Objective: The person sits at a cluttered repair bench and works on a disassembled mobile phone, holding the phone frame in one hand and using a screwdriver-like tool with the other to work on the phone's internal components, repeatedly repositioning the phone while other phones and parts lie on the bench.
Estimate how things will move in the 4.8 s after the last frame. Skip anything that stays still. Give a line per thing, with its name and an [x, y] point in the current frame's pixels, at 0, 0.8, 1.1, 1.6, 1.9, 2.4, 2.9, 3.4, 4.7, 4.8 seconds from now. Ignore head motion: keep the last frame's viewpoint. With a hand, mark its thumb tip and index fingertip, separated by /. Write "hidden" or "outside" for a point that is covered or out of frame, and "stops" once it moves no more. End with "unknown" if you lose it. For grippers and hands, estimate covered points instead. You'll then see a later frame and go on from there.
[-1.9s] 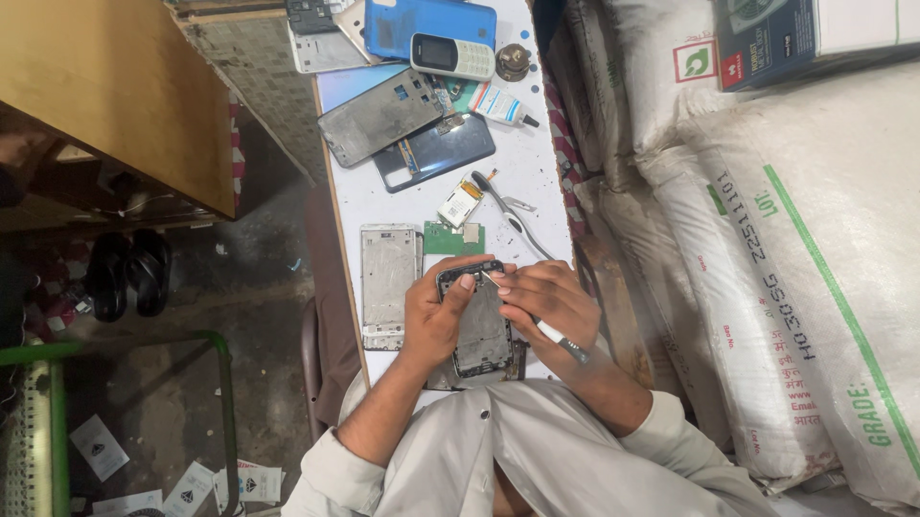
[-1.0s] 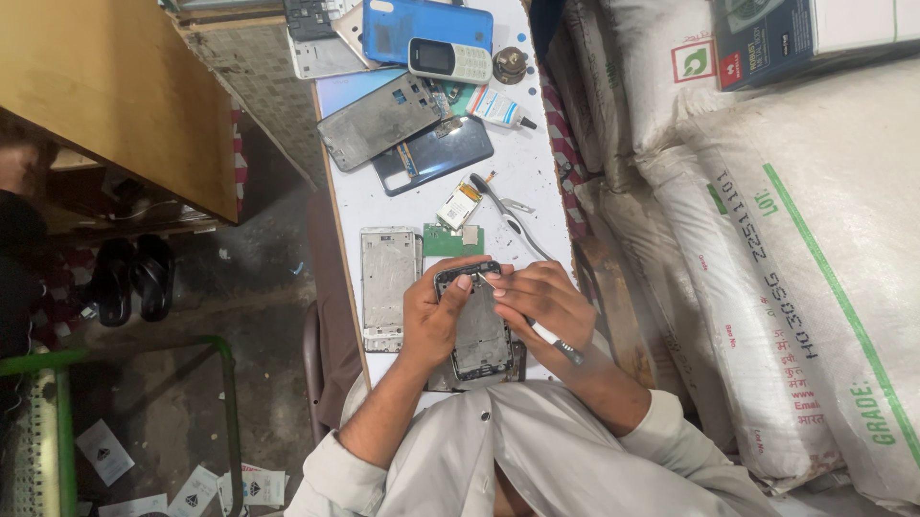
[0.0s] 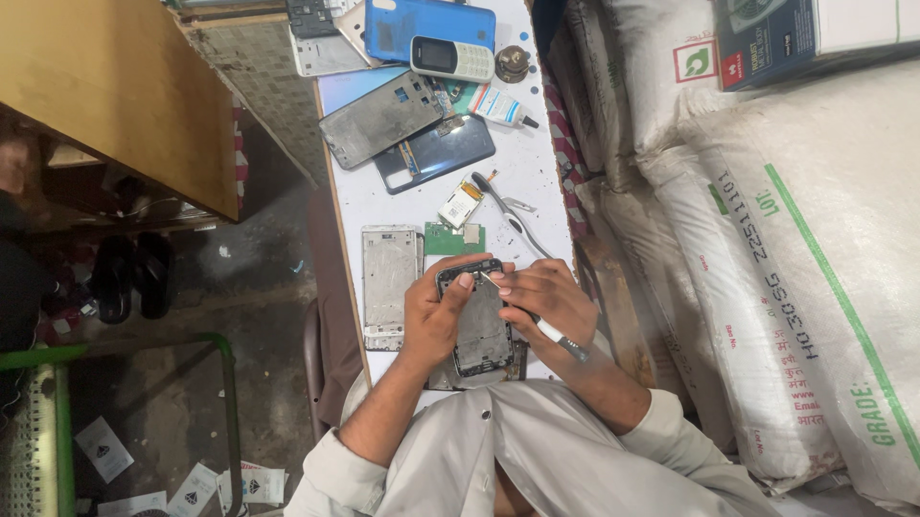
white and black screwdriver: [536, 319] [531, 315] [537, 315] [533, 314] [535, 318] [535, 321] [533, 321] [528, 317] [513, 329] [512, 332]
left hand: [467, 275]/[483, 261] [469, 277]/[483, 261] [467, 277]/[481, 260] [467, 276]/[481, 258] [468, 277]/[481, 261] [469, 280]/[483, 263] [470, 282]/[483, 264] [432, 295]/[487, 248] [437, 284]/[494, 256] [435, 279]/[493, 254]
right hand: [497, 312]/[506, 292] [491, 312]/[501, 287] [497, 325]/[505, 292] [492, 319]/[502, 287] [493, 326]/[503, 291] [495, 324]/[505, 295] [492, 326]/[503, 294] [486, 329]/[499, 286] [480, 307]/[486, 298] [479, 309]/[485, 300]

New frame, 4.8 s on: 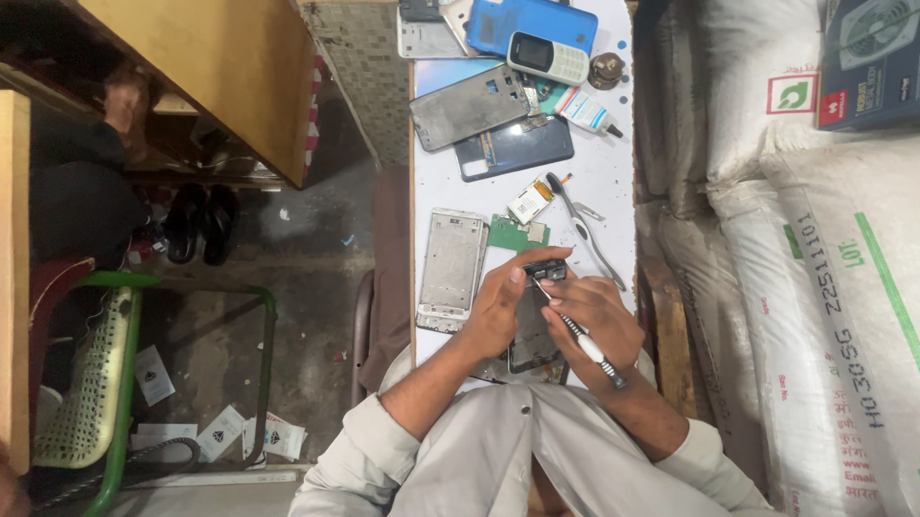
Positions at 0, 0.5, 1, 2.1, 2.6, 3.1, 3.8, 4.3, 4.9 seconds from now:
white and black screwdriver: [578, 333] [588, 334] [602, 328] [607, 343] [609, 334] [596, 331] [596, 331] [593, 338] [591, 340]
left hand: [515, 269]/[566, 257] [525, 277]/[570, 260] [551, 278]/[576, 256] [540, 282]/[572, 268] [512, 265]/[551, 260] [517, 263]/[545, 267] [521, 269]/[544, 272] [526, 273]/[557, 270] [528, 273]/[559, 263]
right hand: [547, 306]/[557, 298] [555, 307]/[568, 297] [568, 306]/[583, 295] [565, 321]/[584, 310] [565, 320]/[588, 300] [548, 316]/[570, 297] [560, 306]/[572, 298] stops

